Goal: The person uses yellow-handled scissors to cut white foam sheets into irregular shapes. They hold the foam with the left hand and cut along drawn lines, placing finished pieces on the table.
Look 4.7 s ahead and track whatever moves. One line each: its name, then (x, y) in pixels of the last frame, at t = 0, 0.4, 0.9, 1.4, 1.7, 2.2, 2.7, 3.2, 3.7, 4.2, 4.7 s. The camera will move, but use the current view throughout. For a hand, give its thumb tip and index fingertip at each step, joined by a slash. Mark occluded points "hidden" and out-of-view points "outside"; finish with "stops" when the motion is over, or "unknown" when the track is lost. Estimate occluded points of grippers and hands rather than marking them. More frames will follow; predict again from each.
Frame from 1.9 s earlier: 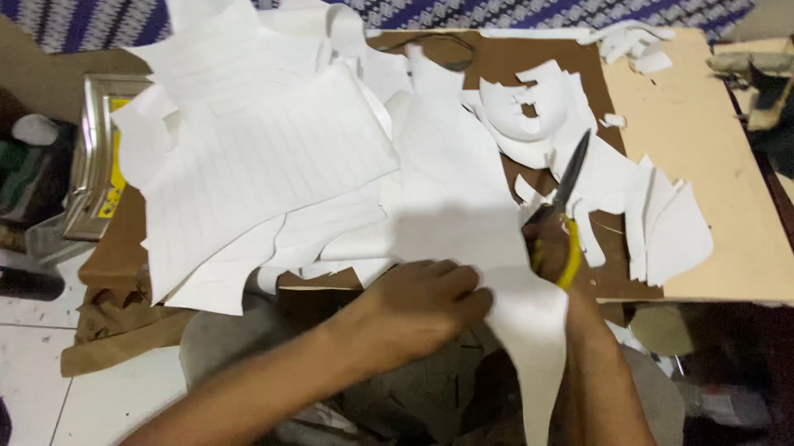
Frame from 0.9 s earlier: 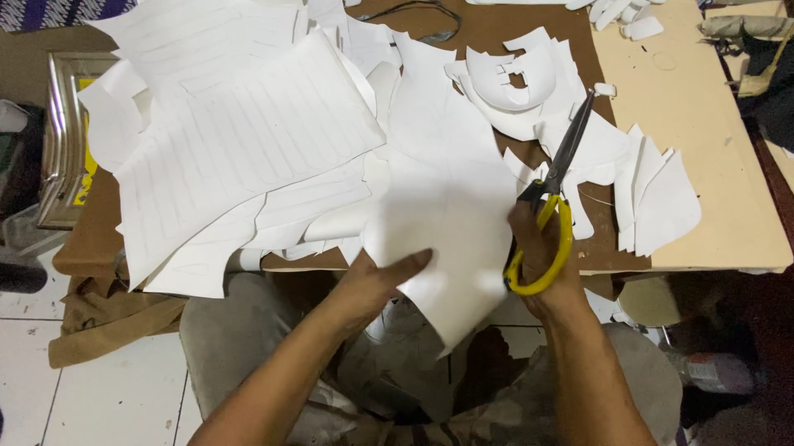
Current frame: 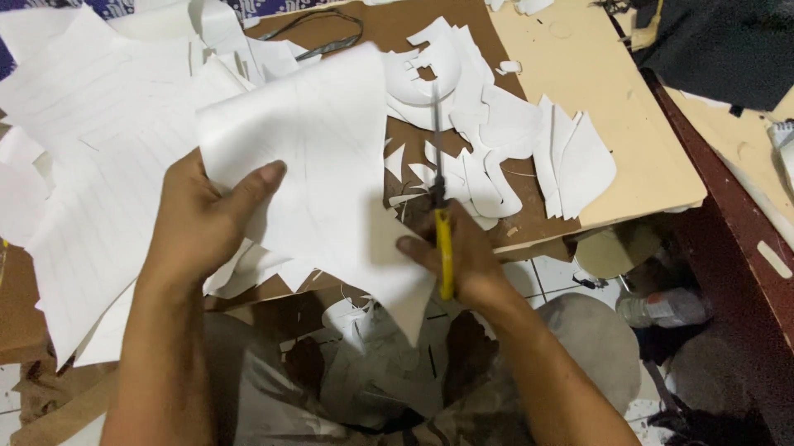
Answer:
yellow-handled scissors: (440, 204) (489, 180) (395, 297) (393, 277) stops
long white foam sheet: (325, 167) (332, 169) (264, 137) (277, 148) (274, 146) (298, 164) (289, 166) (299, 171) (324, 201) (331, 202) (341, 204)
left hand: (283, 179)/(276, 156) (303, 191)/(294, 152) (252, 165)/(235, 124) (273, 182)/(262, 140) (269, 183)/(261, 139) (293, 216)/(285, 160) (290, 216)/(283, 157) (285, 208)/(208, 126) (321, 229)/(289, 151) (306, 235)/(280, 143) (327, 240)/(306, 149)
right hand: (391, 244)/(421, 230) (440, 210)/(461, 202) (396, 325)/(378, 316) (385, 296)/(382, 300) (380, 292)/(389, 308) (386, 298)/(378, 303) (381, 294)/(398, 307) (381, 294)/(385, 302) (378, 291)/(387, 295) (379, 302)/(393, 303) (380, 286)/(388, 297)

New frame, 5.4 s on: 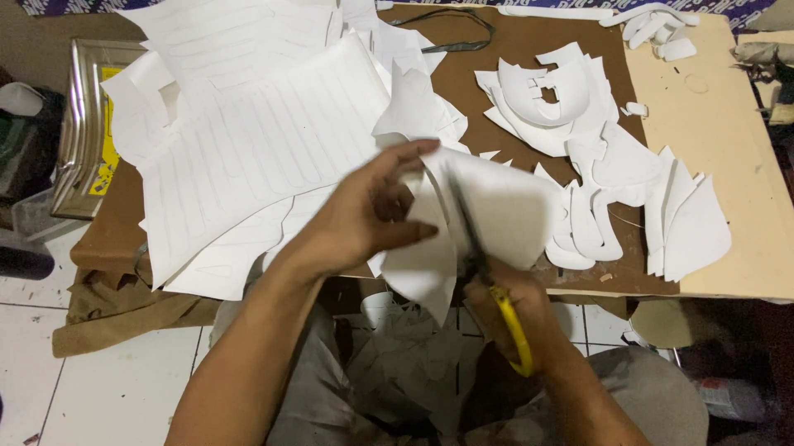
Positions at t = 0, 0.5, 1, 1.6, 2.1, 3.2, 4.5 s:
yellow-handled scissors: (484, 270) (526, 241) (586, 220) (489, 271) (489, 268) (502, 262) (517, 261)
long white foam sheet: (484, 201) (377, 78) (374, 68) stops
leaf-shaped white foam piece: (419, 254) (386, 152) (520, 199) (385, 112) (398, 122) (427, 133) (455, 157)
left hand: (429, 236)/(439, 148) (385, 126)/(367, 130) (520, 282)/(528, 241) (453, 180)/(431, 117) (462, 195)/(451, 135) (482, 214)/(476, 143) (482, 228)/(493, 171)
right hand: (471, 290)/(478, 310) (494, 254)/(491, 266) (535, 226)/(542, 249) (482, 292)/(449, 266) (475, 281)/(456, 233) (487, 272)/(460, 238) (502, 271)/(490, 274)

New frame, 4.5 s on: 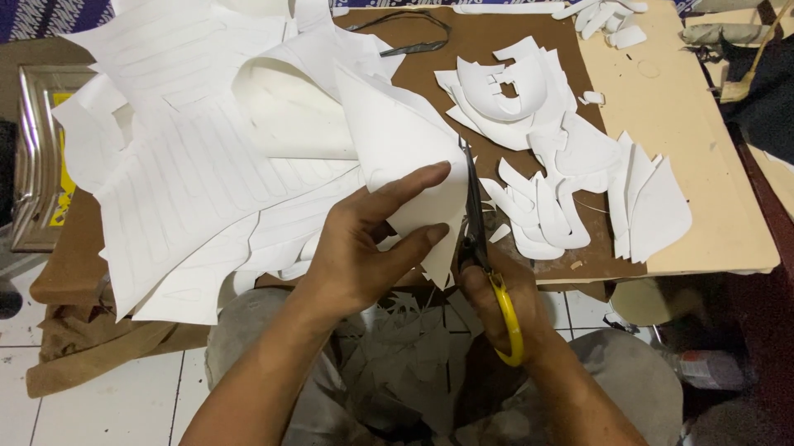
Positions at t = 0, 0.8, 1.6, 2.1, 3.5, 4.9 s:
yellow-handled scissors: (484, 258) (473, 263) (479, 263) (477, 262) (521, 242) (634, 228)
long white foam sheet: (310, 81) (310, 81) (310, 81) (310, 81) (310, 81) (331, 84)
leaf-shaped white foam piece: (407, 161) (398, 167) (398, 185) (421, 224) (487, 205) (673, 206)
left hand: (440, 230)/(446, 172) (414, 219)/(414, 163) (408, 217)/(421, 174) (428, 237)/(441, 181) (441, 226)/(442, 217) (323, 72)/(297, 54)
right hand: (468, 269)/(461, 273) (458, 277)/(452, 285) (464, 279)/(465, 289) (457, 277)/(447, 240) (503, 252)/(494, 272) (622, 238)/(570, 244)

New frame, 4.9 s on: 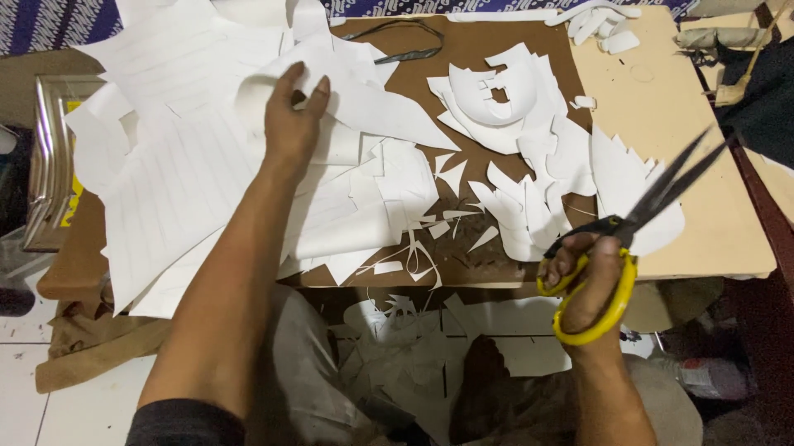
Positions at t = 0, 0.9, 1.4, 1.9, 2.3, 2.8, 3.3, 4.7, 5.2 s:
yellow-handled scissors: (624, 232) (555, 226) (637, 216) (609, 211) (557, 204) (439, 254) (420, 260) (450, 251) (463, 243)
long white foam sheet: (329, 93) (462, 180) (491, 186) (504, 149) (483, 134) (373, 108) (353, 114) (414, 141) (476, 146)
left hand: (324, 81)/(300, 65) (477, 178)/(487, 154) (453, 274)/(470, 253) (478, 240)/(465, 213) (474, 211)/(464, 192) (350, 135)/(322, 90) (353, 152)/(316, 98) (391, 178)/(369, 121) (406, 201)/(406, 140)
right hand: (611, 241)/(562, 247) (476, 248)/(482, 229) (551, 195)/(578, 207) (526, 190)/(549, 205) (511, 195)/(506, 206) (435, 249)/(411, 276) (404, 282)/(396, 281) (435, 269)/(436, 271) (445, 254)/(439, 255)

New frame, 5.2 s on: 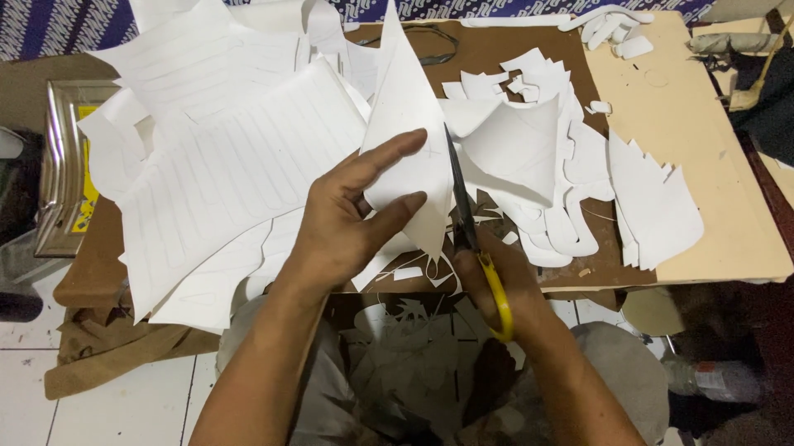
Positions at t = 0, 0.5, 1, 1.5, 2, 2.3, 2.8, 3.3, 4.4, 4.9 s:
yellow-handled scissors: (473, 240) (476, 232) (544, 199) (590, 191) (459, 262) (451, 265) (466, 260) (467, 261) (481, 254) (479, 254)
long white foam sheet: (496, 142) (534, 152) (547, 161) stops
leaf-shaped white foam piece: (407, 136) (435, 164) (452, 255) (472, 198) (331, 93) (291, 86) (374, 121) (372, 118) (401, 133) (396, 128)
left hand: (421, 199)/(420, 139) (432, 210)/(450, 166) (418, 276)/(457, 273) (502, 244)/(491, 172) (396, 162)/(368, 106) (382, 152)/(336, 91) (431, 189)/(412, 124) (438, 189)/(418, 131) (455, 211)/(447, 142) (453, 208)/(441, 139)
right hand: (456, 251)/(448, 253) (460, 244)/(460, 279) (494, 214)/(495, 219) (517, 198)/(537, 201) (449, 275)/(439, 274) (436, 286)/(429, 289) (452, 277)/(437, 275) (453, 277)/(435, 259) (462, 269)/(450, 242) (465, 263)/(460, 276)

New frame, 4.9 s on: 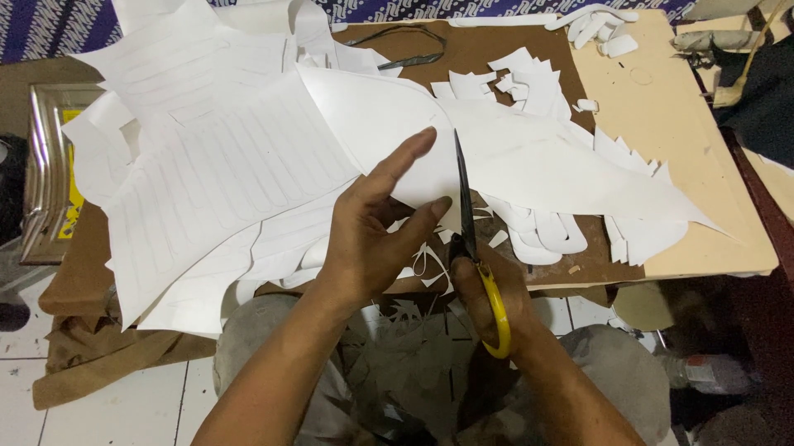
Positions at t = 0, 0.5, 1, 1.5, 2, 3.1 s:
yellow-handled scissors: (471, 251) (476, 243) (487, 246) (485, 255) (485, 248) (472, 260)
leaf-shaped white foam piece: (385, 126) (405, 139) (420, 149) (406, 152) (423, 176) (401, 184)
left hand: (443, 206)/(430, 137) (444, 209)/(431, 148) (446, 213)/(440, 154) (418, 214)/(427, 159) (440, 215)/(437, 159) (421, 201)/(415, 145)
right hand: (457, 261)/(453, 274) (460, 264)/(446, 236) (469, 254)/(460, 266) (473, 268)/(467, 268) (469, 264)/(455, 245) (458, 277)/(455, 278)

